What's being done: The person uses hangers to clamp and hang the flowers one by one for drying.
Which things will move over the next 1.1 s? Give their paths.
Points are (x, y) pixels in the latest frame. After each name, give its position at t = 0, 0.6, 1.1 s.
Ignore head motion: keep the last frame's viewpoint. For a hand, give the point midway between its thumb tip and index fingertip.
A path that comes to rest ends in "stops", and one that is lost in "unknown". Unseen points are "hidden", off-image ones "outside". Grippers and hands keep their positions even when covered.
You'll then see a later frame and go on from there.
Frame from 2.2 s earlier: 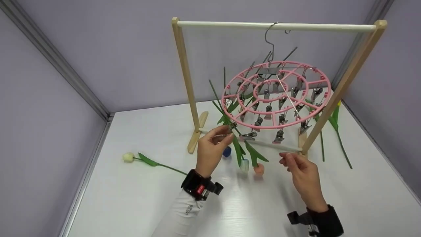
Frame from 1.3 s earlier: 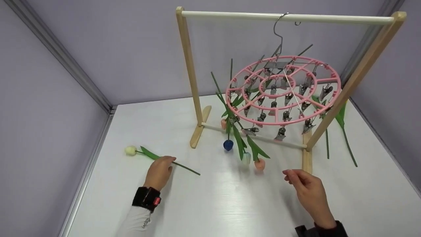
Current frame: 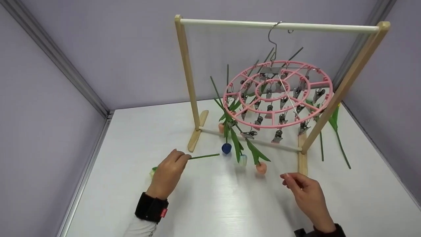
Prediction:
cream-white tulip: (182, 159) (212, 169) (239, 163)
left hand: (188, 157) (215, 163) (240, 161)
right hand: (282, 173) (274, 177) (258, 171)

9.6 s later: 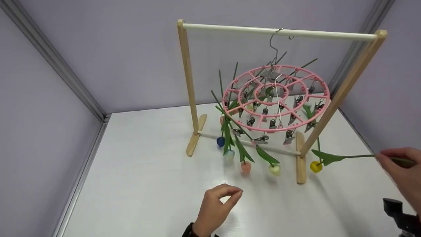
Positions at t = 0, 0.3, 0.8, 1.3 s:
yellow tulip: (352, 157) (332, 159) (303, 167) (274, 164)
left hand: (243, 189) (257, 183) (286, 165) (282, 158)
right hand: (380, 150) (361, 156) (313, 159) (281, 155)

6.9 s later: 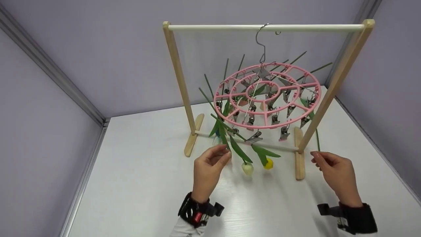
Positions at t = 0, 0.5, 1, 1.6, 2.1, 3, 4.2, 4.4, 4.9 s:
pale blue tulip: (316, 130) (316, 130) (316, 130) (320, 124) (328, 119) (333, 144) (255, 179) (254, 178) (250, 173)
left hand: (229, 149) (210, 180) (213, 189) (215, 191) (217, 191) (223, 188) (262, 176) (259, 176) (253, 168)
right hand: (311, 152) (327, 153) (319, 152) (333, 152) (356, 124) (354, 120) (254, 160) (259, 155) (288, 129)

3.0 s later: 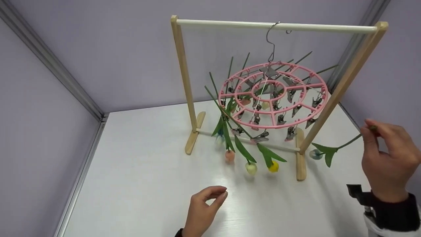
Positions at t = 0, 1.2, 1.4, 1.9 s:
pale blue tulip: (345, 145) (268, 180) (266, 179) (261, 174)
left hand: (228, 188) (270, 177) (268, 177) (262, 168)
right hand: (364, 121) (265, 160) (270, 156) (295, 129)

